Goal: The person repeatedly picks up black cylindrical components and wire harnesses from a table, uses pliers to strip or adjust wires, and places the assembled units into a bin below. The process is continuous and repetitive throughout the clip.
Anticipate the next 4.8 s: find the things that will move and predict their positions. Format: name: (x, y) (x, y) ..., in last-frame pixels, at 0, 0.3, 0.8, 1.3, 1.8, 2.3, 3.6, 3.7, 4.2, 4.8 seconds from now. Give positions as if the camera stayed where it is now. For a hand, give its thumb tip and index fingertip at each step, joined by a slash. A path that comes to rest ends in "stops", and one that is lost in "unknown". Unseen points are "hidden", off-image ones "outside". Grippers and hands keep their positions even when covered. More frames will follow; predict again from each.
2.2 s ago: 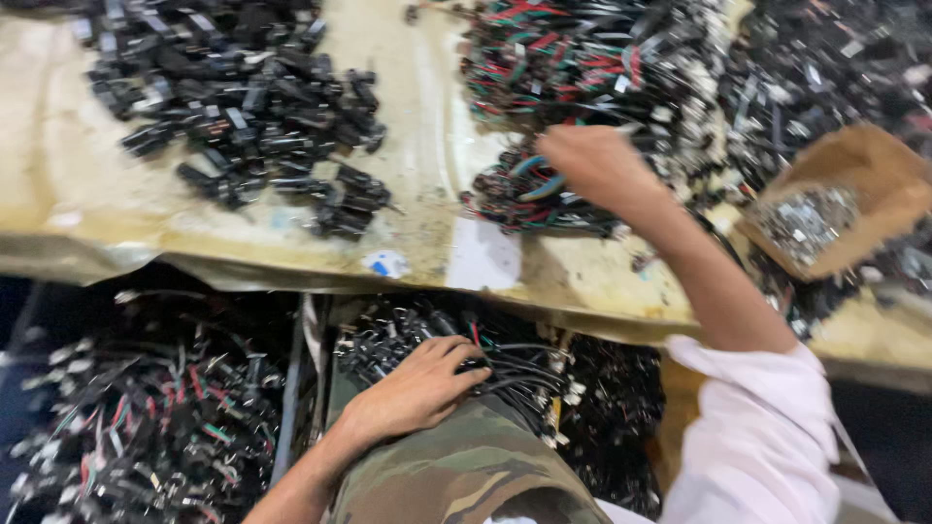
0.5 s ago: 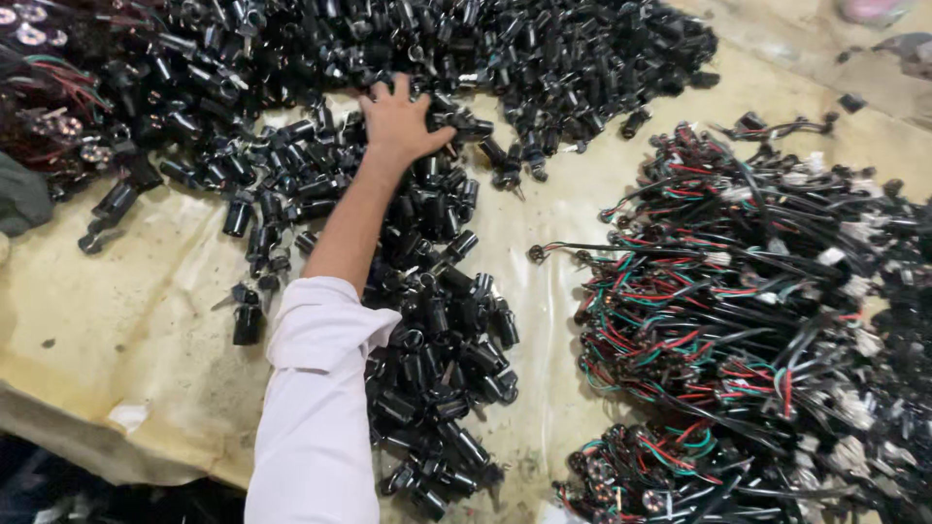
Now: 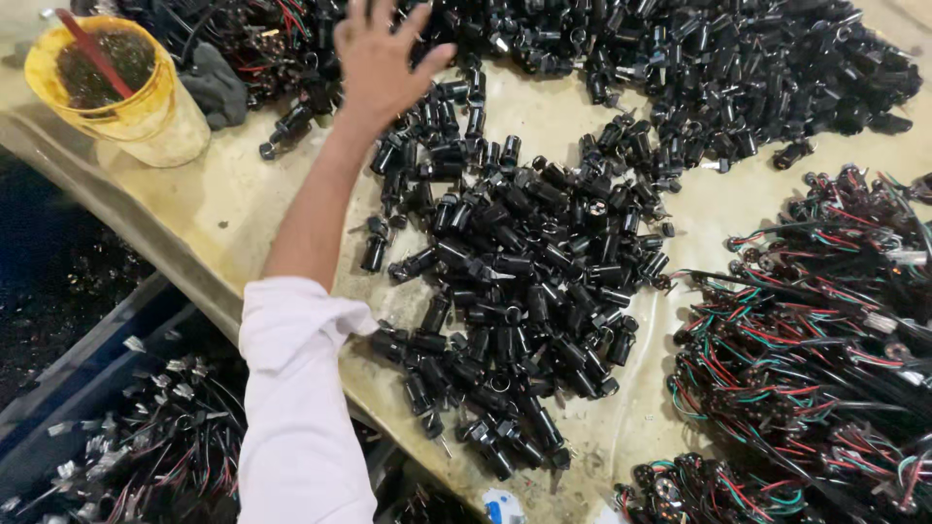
bunch of black cylindrical switches: (488, 196) (460, 182) (457, 210) (490, 212) (499, 316) stops
black cylindrical switch: hidden hidden hidden hidden hidden (544, 377) outside outside outside outside
left hand: (458, 74)/(436, 33) (442, 144)/(421, 108) (383, 145)/(369, 122) (476, 180)/(456, 163) (480, 464)/(493, 387) (543, 437)/(562, 417) outside outside outside outside

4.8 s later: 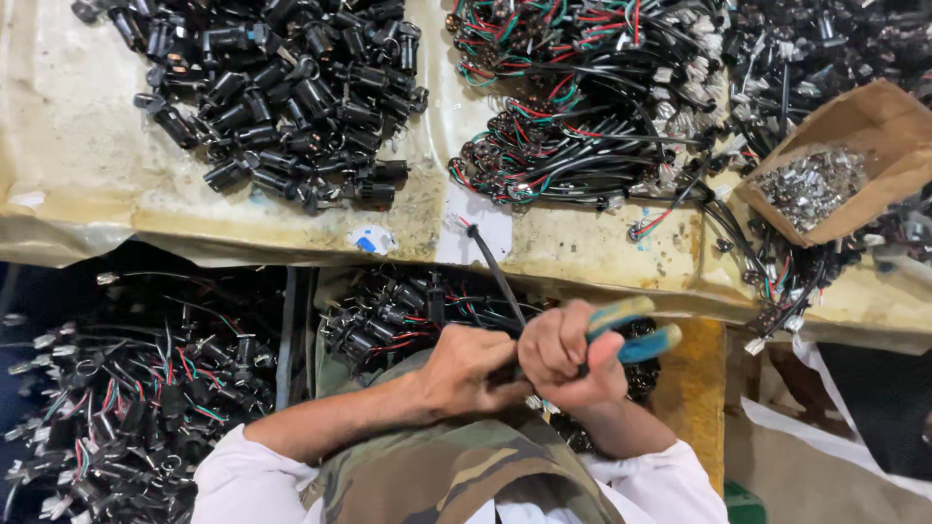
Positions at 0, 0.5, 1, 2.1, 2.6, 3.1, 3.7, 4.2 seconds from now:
blue-handled pliers: (619, 335) (584, 125) (567, 241) (490, 251) (572, 252) (581, 253) (596, 278) (613, 249)
black cylindrical switch: (504, 374) (426, 364) hidden hidden hidden hidden hidden hidden
black wire harness: (499, 279) (493, 385) hidden hidden hidden hidden hidden hidden
black cylindrical switch: (374, 192) (374, 192) (374, 192) (435, 280) (470, 255) (500, 269) (490, 254) (498, 288)
black wire harness: hidden hidden hidden hidden (566, 204) (591, 201) (640, 227) (651, 207)
left hand: (527, 382)/(510, 361) (433, 384)/(459, 359) (427, 345)/(439, 333) (478, 296)/(456, 271) (502, 267)/(501, 232) (519, 270)/(530, 234) (498, 254)/(503, 246) (500, 280)/(518, 256)
right hand: (626, 334)/(582, 348) (593, 139)/(602, 116) (535, 212)/(542, 210) (483, 265)/(491, 239) (523, 243)/(540, 236) (547, 245)/(552, 226) (561, 260)/(572, 244) (590, 231)/(591, 220)

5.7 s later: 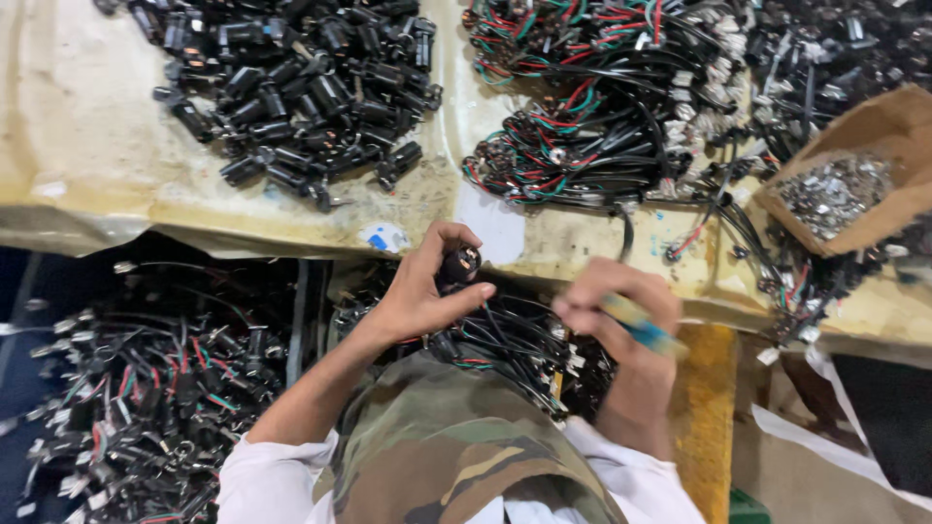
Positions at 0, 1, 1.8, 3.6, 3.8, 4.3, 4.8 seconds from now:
blue-handled pliers: (638, 326) (611, 283) (627, 350) (502, 214) (461, 240) (475, 241) (533, 245)
black cylindrical switch: (459, 268) (475, 299) (509, 383) hidden hidden hidden hidden
black wire harness: (628, 240) (638, 217) (522, 273) hidden hidden hidden hidden
black cylindrical switch: (399, 162) (399, 162) (399, 162) (378, 149) (405, 195) (426, 216) (416, 239)
left hand: (496, 296)/(487, 257) (501, 320)/(510, 294) (536, 404)/(515, 377) (402, 172)/(390, 150) (420, 201)/(413, 170) (420, 217)/(443, 194) (411, 216)/(425, 236)
right hand: (576, 297)/(578, 287) (547, 273)/(561, 265) (660, 402)/(589, 380) (507, 209)/(519, 204) (470, 250)/(475, 218) (474, 248)/(482, 227) (498, 255)/(518, 243)

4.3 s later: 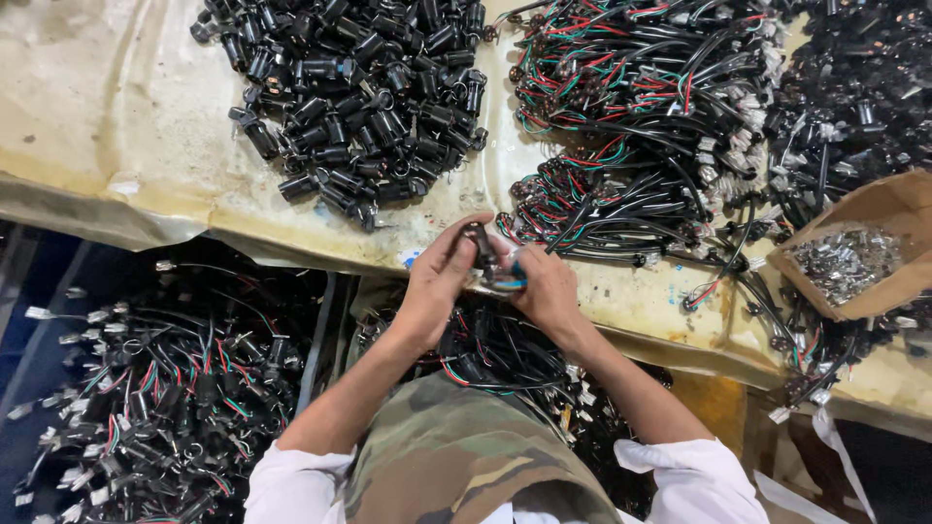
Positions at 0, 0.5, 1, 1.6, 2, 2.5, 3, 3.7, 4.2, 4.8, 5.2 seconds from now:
blue-handled pliers: (508, 272) (569, 282) (595, 288) (541, 292) (647, 351) (629, 281) (601, 280) (514, 264) (667, 360) (670, 366) (651, 330)
black cylindrical switch: (479, 245) (468, 265) (491, 267) (501, 312) (533, 400) (455, 398) hidden hidden hidden hidden hidden
black wire harness: hidden (597, 220) (599, 221) (542, 237) (546, 298) (537, 428) hidden hidden hidden hidden hidden
black cylindrical switch: hidden hidden hidden hidden hidden hidden (374, 187) (471, 261) (514, 316) (539, 388) (525, 374)
black wire harness: hidden hidden hidden hidden (577, 279) (577, 279) (616, 265) (603, 250) (613, 195) (546, 289) (551, 292)
left hand: (470, 245)/(491, 226) (460, 242)/(470, 262) (496, 277)/(500, 259) (517, 333)/(510, 312) (549, 411)/(526, 395) (466, 419)/(479, 402) (406, 225)/(410, 196) (482, 281)/(473, 244) (531, 342)/(536, 323) (555, 409)/(534, 385) (537, 402)/(535, 381)
right hand: (506, 279)/(517, 260) (534, 288)/(555, 278) (549, 287)/(572, 280) (506, 314)/(531, 296) (670, 363)/(616, 387) (574, 293)/(587, 281) (586, 266)/(587, 260) (522, 282)/(528, 257) (572, 334)/(591, 315) (698, 380)/(633, 383) (634, 362)/(612, 355)

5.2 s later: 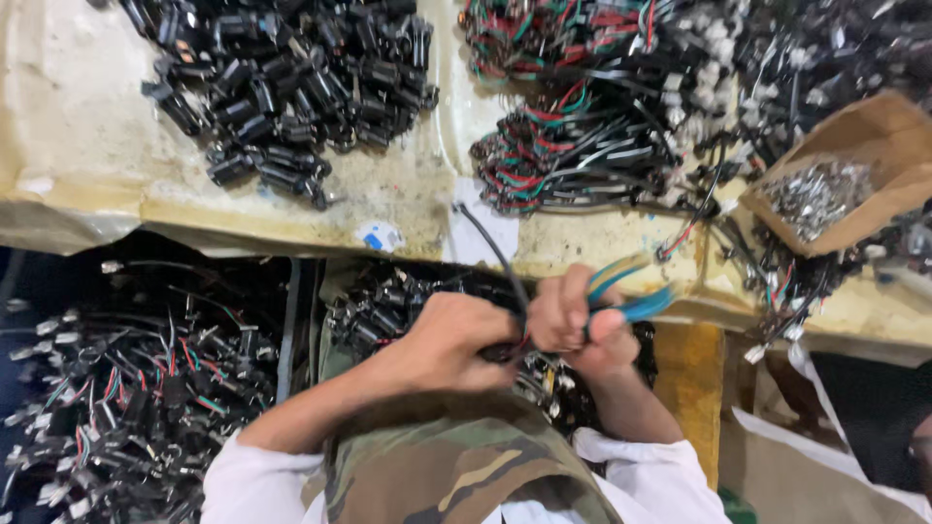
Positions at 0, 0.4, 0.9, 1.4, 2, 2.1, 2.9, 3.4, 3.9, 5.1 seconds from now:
blue-handled pliers: (619, 295) (540, 208) (499, 243) (502, 237) (557, 313) (536, 315) (651, 289) (541, 197) (534, 220) (551, 172)
black cylindrical switch: (495, 351) (434, 341) hidden hidden hidden hidden hidden hidden hidden hidden
black wire harness: (505, 268) (497, 372) hidden hidden hidden hidden hidden hidden hidden hidden
black cylindrical switch: hidden hidden (382, 72) (456, 223) (491, 317) (486, 327) (481, 361) hidden hidden hidden
black wire harness: hidden hidden (565, 217) (566, 203) (513, 194) (489, 237) (521, 294) (496, 355) hidden hidden
black cylindrical switch: hidden hidden hidden hidden hidden hidden hidden hidden (403, 158) (479, 200)
left hand: (510, 378)/(506, 357) (436, 352)/(474, 323) (397, 90)/(388, 56) (440, 222)/(467, 231) (508, 339)/(506, 314) (502, 357)/(506, 333) (485, 388)/(490, 362) (435, 281)/(446, 240) (416, 178)/(404, 146) (496, 216)/(485, 186)
right hand: (602, 330)/(582, 323) (518, 205)/(527, 193) (484, 250)/(505, 230) (510, 254)/(510, 230) (555, 319)/(556, 301) (522, 331)/(513, 316) (654, 317)/(610, 311) (523, 204)/(528, 192) (548, 215)/(545, 196) (570, 183)/(552, 162)

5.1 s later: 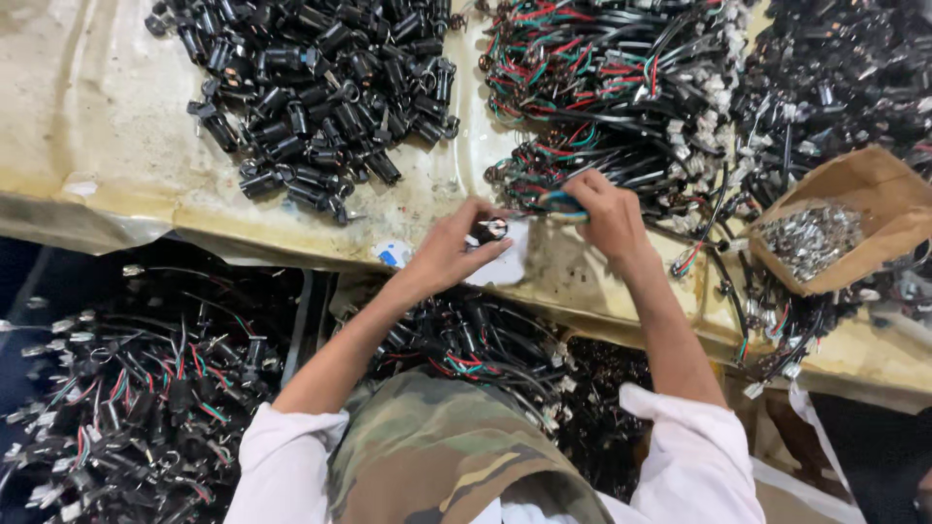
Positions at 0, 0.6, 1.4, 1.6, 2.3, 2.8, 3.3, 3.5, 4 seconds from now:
blue-handled pliers: (558, 207) (558, 244) (559, 280) (528, 242) (568, 273) (511, 264) (521, 295) (655, 359) (682, 284)
black cylindrical switch: (489, 230) (525, 196) (499, 161) (480, 215) (478, 288) (467, 280) (474, 309) (503, 363) (457, 392)
black wire harness: (597, 218) (568, 288) (603, 237) (598, 216) (585, 210) (556, 203) (501, 228) (535, 272) (546, 371)
left hand: (506, 245)/(496, 217) (520, 222)/(530, 189) (524, 182)/(514, 153) (499, 242)/(495, 210) (502, 308)/(507, 283) (496, 304)/(500, 279) (501, 333)/(495, 310) (524, 376)/(516, 352) (485, 411)/(498, 398)
right hand: (576, 218)/(560, 197) (569, 241)/(554, 222) (539, 274)/(560, 265) (511, 258)/(534, 239) (531, 271)/(538, 256) (505, 281)/(517, 260) (496, 300)/(511, 294) (644, 363)/(594, 363) (614, 287)/(608, 293)

